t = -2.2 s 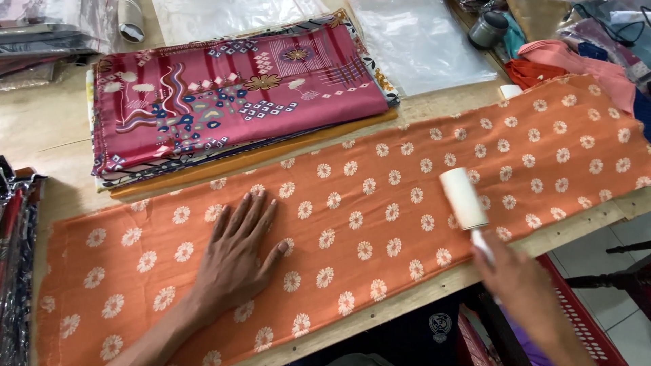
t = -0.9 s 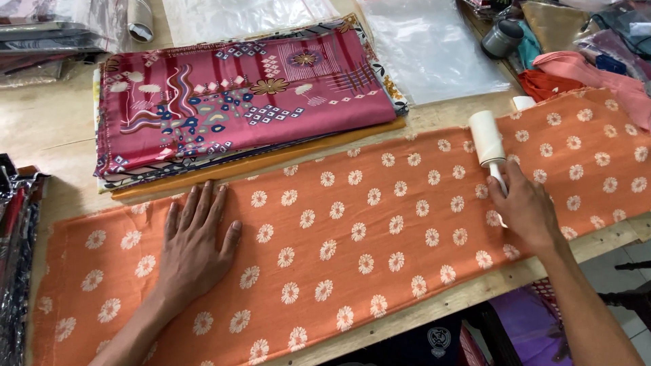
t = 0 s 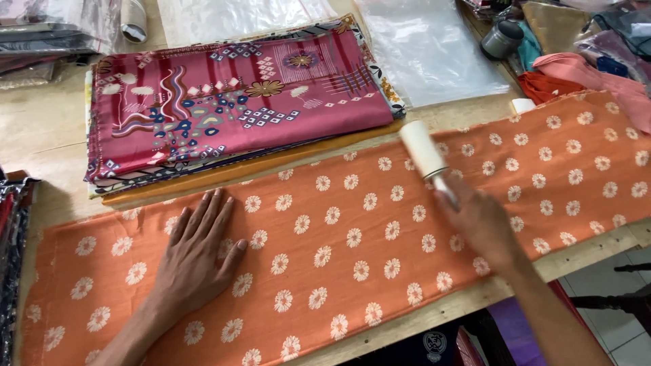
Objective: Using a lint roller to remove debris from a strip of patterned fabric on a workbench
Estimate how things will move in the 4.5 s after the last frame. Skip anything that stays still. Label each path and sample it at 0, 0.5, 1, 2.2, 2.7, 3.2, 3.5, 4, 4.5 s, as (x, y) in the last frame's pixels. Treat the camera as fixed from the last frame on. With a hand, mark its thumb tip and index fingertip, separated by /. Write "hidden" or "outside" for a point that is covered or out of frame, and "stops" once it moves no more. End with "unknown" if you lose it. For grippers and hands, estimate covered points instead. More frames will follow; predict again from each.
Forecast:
white lint roller: (424, 154) (506, 141) (365, 187) hidden (393, 197) outside (340, 294) (394, 222) (318, 341)
left hand: (243, 243)/(230, 196) (242, 244)/(229, 198) (250, 250)/(236, 204) (226, 233)/(220, 192) (240, 246)/(240, 200) (240, 245)/(241, 202) (240, 245)/(242, 201) (247, 239)/(249, 202) (300, 233)/(299, 197)
right hand: (441, 191)/(439, 177) (507, 179)/(513, 176) (391, 236)/(391, 215) unknown

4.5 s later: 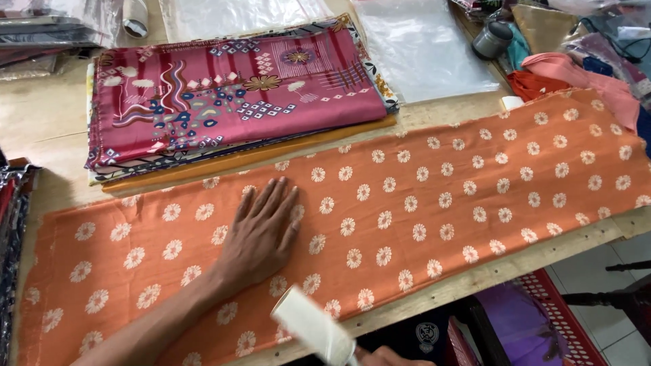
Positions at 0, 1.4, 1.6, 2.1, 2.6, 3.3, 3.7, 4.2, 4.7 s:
white lint roller: (315, 328) (420, 206) (506, 181) (323, 253) (498, 150) (393, 181) (519, 138) (420, 146) (326, 187)
left hand: (299, 223)/(298, 190) (273, 206)/(265, 169) (275, 206)/(265, 169) (275, 214)/(278, 178) (283, 216)/(277, 175) (283, 216)/(278, 175) (284, 217)/(278, 176) (282, 215)/(275, 175) (265, 206)/(258, 170)
right hand: (369, 350)/(355, 335) (442, 257)/(447, 237) (515, 225)/(520, 211) (366, 287)/(370, 278) (504, 187)/(504, 187) (417, 220)/(425, 226) (525, 171)/(532, 172) (431, 181)/(437, 193) (354, 226)/(363, 226)

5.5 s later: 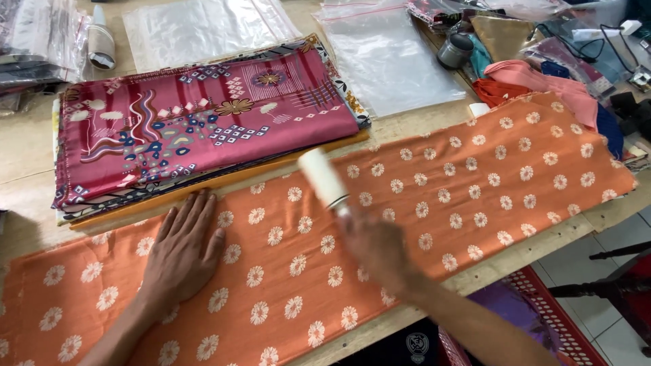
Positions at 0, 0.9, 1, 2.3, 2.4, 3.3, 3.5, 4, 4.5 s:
white lint roller: (325, 182) (437, 137) (437, 134) (361, 235) (397, 202) (399, 231) (478, 192) (386, 273) (518, 206)
left hand: (221, 231)/(213, 194) (240, 244)/(236, 203) (254, 237)/(244, 204) (296, 218)/(291, 180) (297, 219)/(291, 180) (336, 272)/(334, 215) (336, 273)/(333, 216) (347, 315)/(346, 237) (344, 337)/(346, 238)
right hand: (342, 217)/(356, 223) (444, 171)/(452, 173) (445, 172)/(457, 175) (402, 274)/(407, 269) (431, 245)/(433, 242) (431, 279)/(440, 274) (501, 242)/(499, 240) (426, 316)/(432, 307) (523, 247)/(530, 252)

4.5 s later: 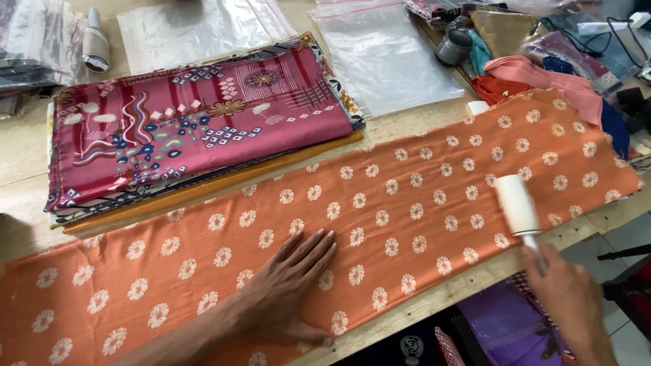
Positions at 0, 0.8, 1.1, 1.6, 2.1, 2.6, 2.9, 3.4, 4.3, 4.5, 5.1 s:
white lint roller: (519, 209) (458, 233) (533, 213) (349, 222) (468, 149) (337, 215) (451, 132) (314, 273) (340, 237) (303, 298) (467, 140)
left hand: (335, 346)/(338, 244) (339, 321)/(344, 247) (336, 302)/(339, 238) (272, 220)/(268, 183) (275, 220)/(266, 181) (265, 215)/(267, 181) stops
right hand: (523, 252)/(531, 257) (473, 282)/(482, 283) (532, 257)/(544, 268) (382, 262)/(396, 255) (476, 183)/(482, 192) (373, 245)/(379, 243) (462, 162)/(469, 173) (365, 291)/(376, 289) (384, 274)/(389, 267) (350, 319)/(358, 308) (477, 174)/(483, 171)

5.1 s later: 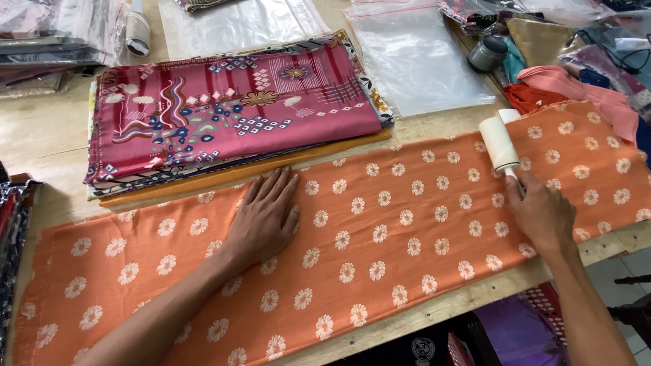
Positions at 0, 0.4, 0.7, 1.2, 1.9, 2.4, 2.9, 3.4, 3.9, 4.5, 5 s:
white lint roller: (499, 147) (387, 202) (311, 318) (453, 204) (382, 292) (435, 247) (476, 237) (519, 226) (343, 319) (478, 207) (325, 310)
left hand: (297, 208)/(297, 174) (296, 206)/(301, 174) (292, 202)/(302, 173) (310, 220)/(321, 187) (320, 232)/(329, 200) (320, 239)/(332, 202) (307, 225)/(316, 189) (307, 225)/(307, 185) (305, 226)/(307, 186) (306, 226)/(306, 186) (297, 218)/(297, 184)
right hand: (508, 182)/(513, 180) (415, 239)/(427, 243) (357, 344)/(370, 337) (471, 253)/(478, 259) (427, 342)/(430, 333) (451, 301)/(457, 306) unknown

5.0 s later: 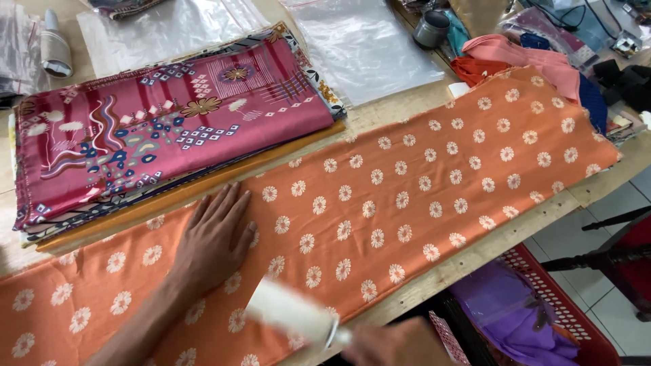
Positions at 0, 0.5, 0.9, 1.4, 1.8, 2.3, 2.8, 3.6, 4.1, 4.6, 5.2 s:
white lint roller: (296, 314) (380, 151) (253, 357) (370, 151) (248, 352) (313, 180) (279, 231) (216, 322) (252, 225) outside (287, 183)
left hand: (253, 226)/(249, 191) (301, 302)/(316, 255) (127, 283)/(112, 241) (63, 294)/(25, 270) (58, 295)/(18, 270) (56, 300)/(21, 272) (56, 299)/(22, 271) (56, 302)/(23, 274) stops
right hand: (352, 345)/(365, 344) (402, 185)/(413, 198) (321, 354)/(327, 350) (390, 187)/(400, 187) (321, 344)/(319, 342) (343, 220)/(355, 224) outside (276, 334)/(287, 328) (304, 259)/(314, 259) outside (320, 216)/(333, 214)

